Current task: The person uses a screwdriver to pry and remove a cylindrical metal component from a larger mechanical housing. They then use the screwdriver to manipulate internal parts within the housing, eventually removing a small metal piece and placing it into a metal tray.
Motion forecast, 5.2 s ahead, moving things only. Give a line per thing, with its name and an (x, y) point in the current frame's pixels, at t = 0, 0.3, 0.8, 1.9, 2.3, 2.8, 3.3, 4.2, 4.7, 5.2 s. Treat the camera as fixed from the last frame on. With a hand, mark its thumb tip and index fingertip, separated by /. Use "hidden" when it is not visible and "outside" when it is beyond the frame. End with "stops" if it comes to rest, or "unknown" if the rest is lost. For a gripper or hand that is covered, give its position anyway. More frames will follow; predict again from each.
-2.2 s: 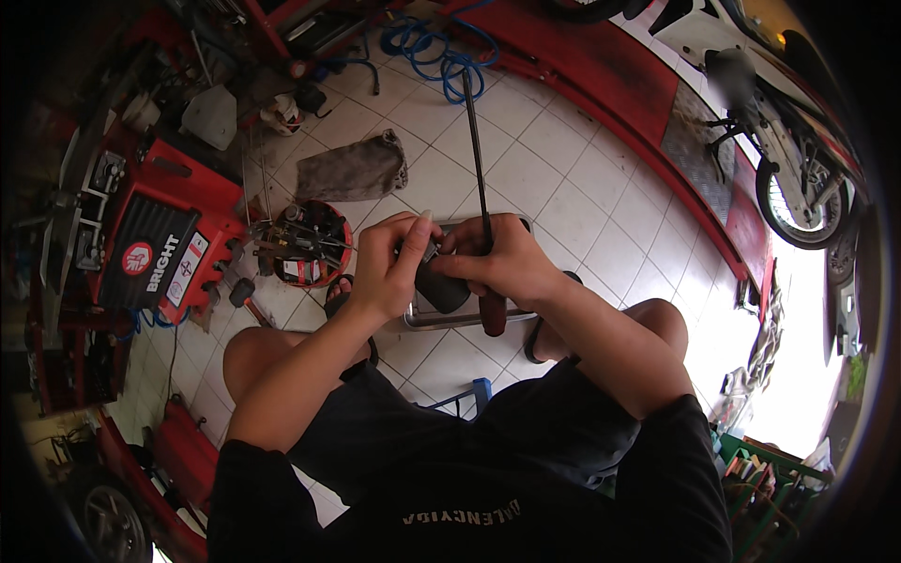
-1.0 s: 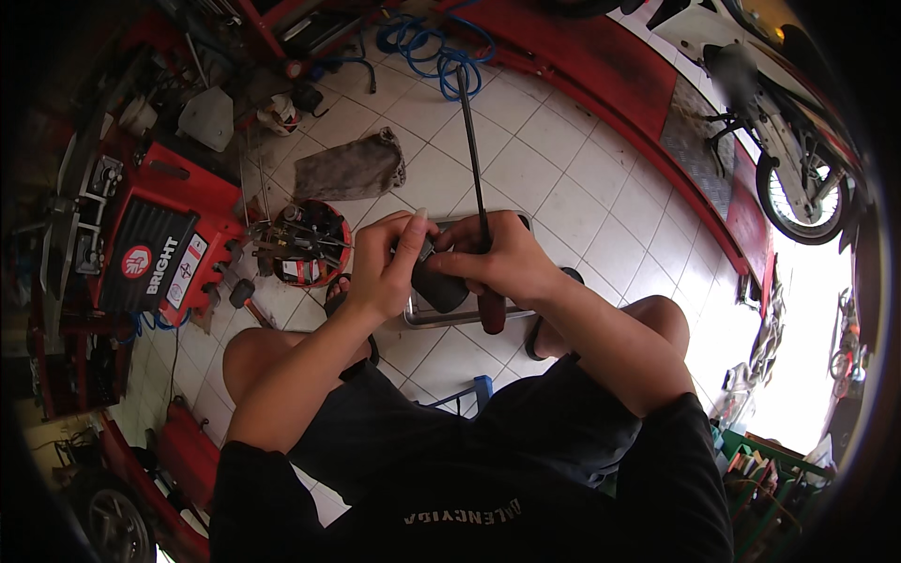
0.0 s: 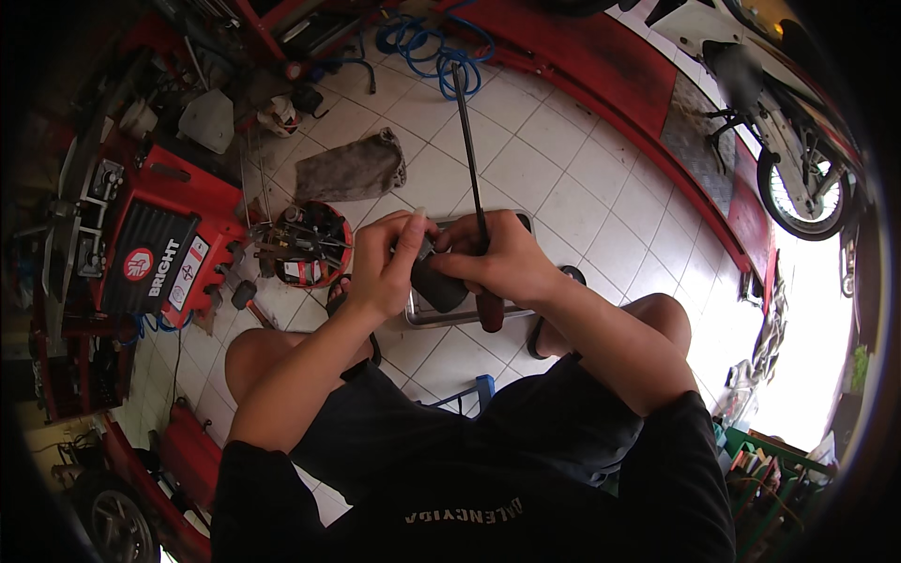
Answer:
dark cylindrical starter motor: (436, 281) (437, 280) (437, 277) (432, 270) (432, 271) (392, 254) (394, 247) stops
long screwdriver with red handle: (479, 213) (479, 210) (487, 213) (481, 220) (486, 220) (504, 258) (488, 286) (490, 287) (482, 302) (459, 302)
left hand: (421, 216)/(431, 236) (418, 214)/(432, 234) (419, 215)/(433, 234) (410, 203)/(434, 232) (409, 206)/(432, 233) (368, 182)/(400, 222) (378, 188)/(396, 215) (377, 190)/(396, 215) (395, 199)/(400, 219) (404, 205)/(403, 217)
right hand: (438, 267)/(448, 256) (439, 265)/(446, 257) (440, 264)/(449, 256) (434, 255)/(443, 246) (436, 259)/(443, 241) (505, 271)/(492, 289) (504, 294)/(500, 321) (503, 295)/(502, 322) (487, 313)/(492, 321) (459, 318)/(464, 331)

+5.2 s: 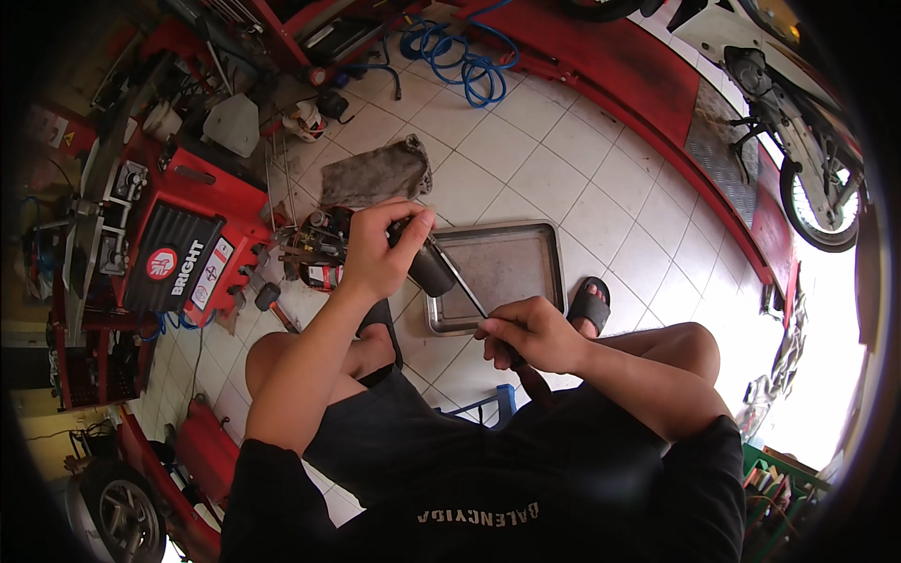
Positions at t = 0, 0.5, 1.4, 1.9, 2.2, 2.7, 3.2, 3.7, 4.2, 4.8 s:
dark cylindrical starter motor: (424, 262) (428, 269) (385, 228) (377, 235) (382, 234) (389, 221) (390, 202) (423, 227) stops
long screwdriver with red handle: (483, 314) (482, 316) (486, 349) (495, 347) (498, 341) (510, 220) (504, 285) stops
left hand: (430, 216)/(428, 227) (434, 225)/(433, 232) (377, 177)/(376, 197) (369, 184)/(368, 204) (377, 180)/(377, 202) (365, 165)/(389, 185) (357, 180)/(394, 181) (393, 191)/(419, 200) (388, 192)/(413, 201) (385, 191)/(411, 201)
right hand: (482, 330)/(486, 343) (474, 341)/(494, 334) (473, 347)/(483, 351) (481, 338)/(485, 349) (482, 327)/(484, 338) (512, 220)/(503, 248) (533, 295)/(526, 289) (536, 303)/(543, 298) (531, 305)/(539, 300) (528, 300)/(538, 296)

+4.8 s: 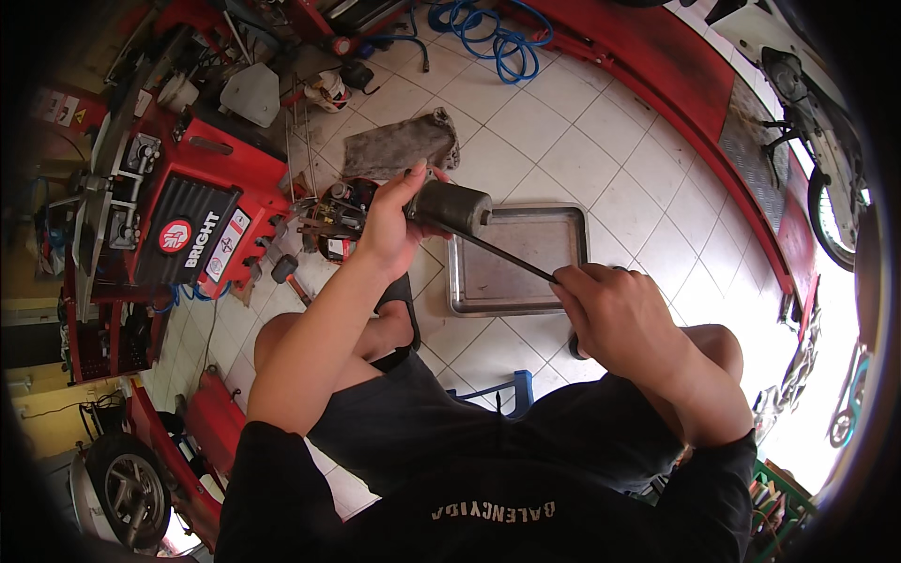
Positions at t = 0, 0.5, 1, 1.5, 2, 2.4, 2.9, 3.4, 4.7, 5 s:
dark cylindrical starter motor: (448, 205) (450, 207) (445, 214) (436, 211) (459, 242) (465, 250) (479, 270) (482, 278) stops
long screwdriver with red handle: (545, 276) (550, 277) (545, 272) (532, 253) (489, 326) (486, 339) (490, 351) (489, 365) (497, 370) (499, 373)
left hand: (414, 165)/(441, 177) (417, 163)/(446, 176) (406, 170)/(440, 184) (406, 170)/(433, 185) (459, 194)/(470, 217) (465, 201)/(475, 223) (483, 224)/(493, 246) (488, 233)/(498, 257) stops
right hand: (563, 292)/(572, 289) (567, 292)/(578, 289) (581, 304)/(569, 269) (555, 277)/(554, 268) (494, 345)/(486, 348) (480, 360)/(485, 361) (470, 372)/(488, 369) (487, 389)/(490, 373) (477, 386)/(476, 360) (486, 396)/(496, 381)

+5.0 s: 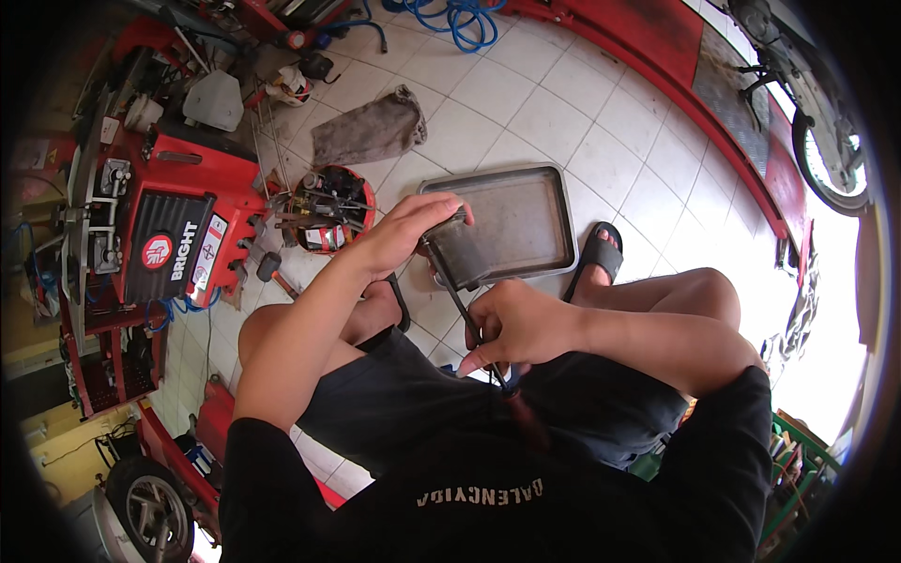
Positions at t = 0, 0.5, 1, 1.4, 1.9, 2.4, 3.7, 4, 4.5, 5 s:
dark cylindrical starter motor: (453, 249) (454, 251) (457, 256) (457, 259) (456, 254) (447, 228) (383, 169) (369, 163) (365, 142) (354, 213)
long screwdriver with red handle: (479, 339) (478, 343) (483, 346) (483, 348) (484, 343) (498, 338) (547, 201) (502, 276) (519, 161) (499, 219)
left hand: (453, 201)/(468, 224) (452, 204)/(466, 227) (455, 212)/(469, 233) (460, 215)/(472, 237) (455, 206)/(469, 231) (431, 177)/(456, 202) (336, 159)/(357, 161) (320, 153)/(339, 153) (324, 127)/(361, 122) (326, 156)/(362, 151)
right hand: (467, 364)/(478, 348) (460, 361)/(474, 352) (465, 353)/(461, 344) (460, 364)/(462, 358) (462, 346)/(460, 351) (477, 328)/(468, 331) (498, 191)/(518, 194) (474, 267)/(487, 267) (496, 169)/(497, 181) (509, 221)/(512, 271)

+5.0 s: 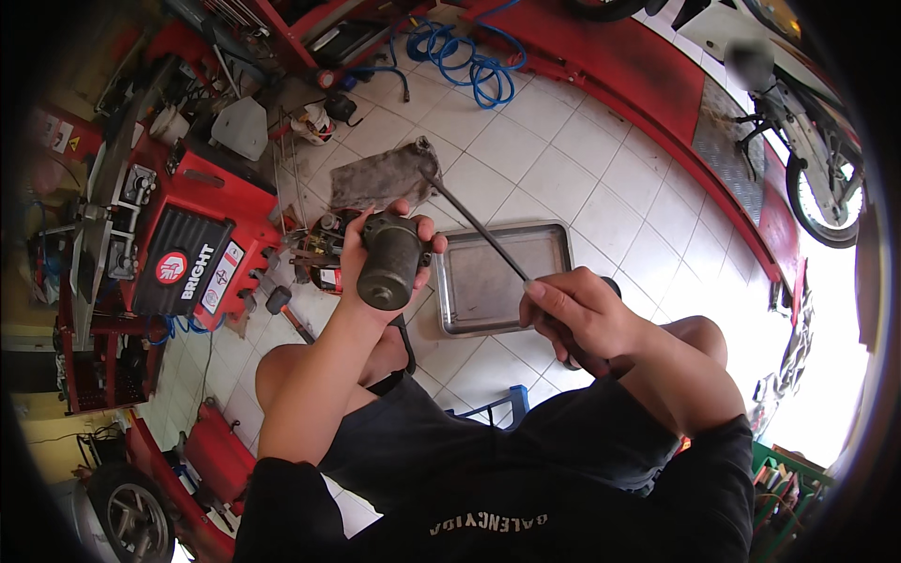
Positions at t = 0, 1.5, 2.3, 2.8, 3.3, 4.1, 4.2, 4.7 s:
dark cylindrical starter motor: (391, 262) (482, 230) (480, 241) (471, 263) (420, 240) (431, 247) (433, 252) (431, 234)
long screwdriver with red handle: (524, 277) (556, 197) (558, 270) (491, 329) (542, 262) (532, 295) (530, 298) (517, 277)
left hand: (369, 205)/(404, 205) (456, 256)/(451, 196) (401, 220)/(459, 197) (452, 215)/(473, 223) (381, 195)/(416, 201) (409, 201)/(430, 198) (412, 204)/(432, 202) (415, 194)/(428, 202)
right hand: (534, 280)/(532, 323) (521, 261)/(518, 212) (519, 279)/(518, 217) (519, 297)/(481, 269) (557, 272)/(542, 289) (547, 308)/(541, 335) (540, 312)/(538, 335) (527, 293)/(526, 296)

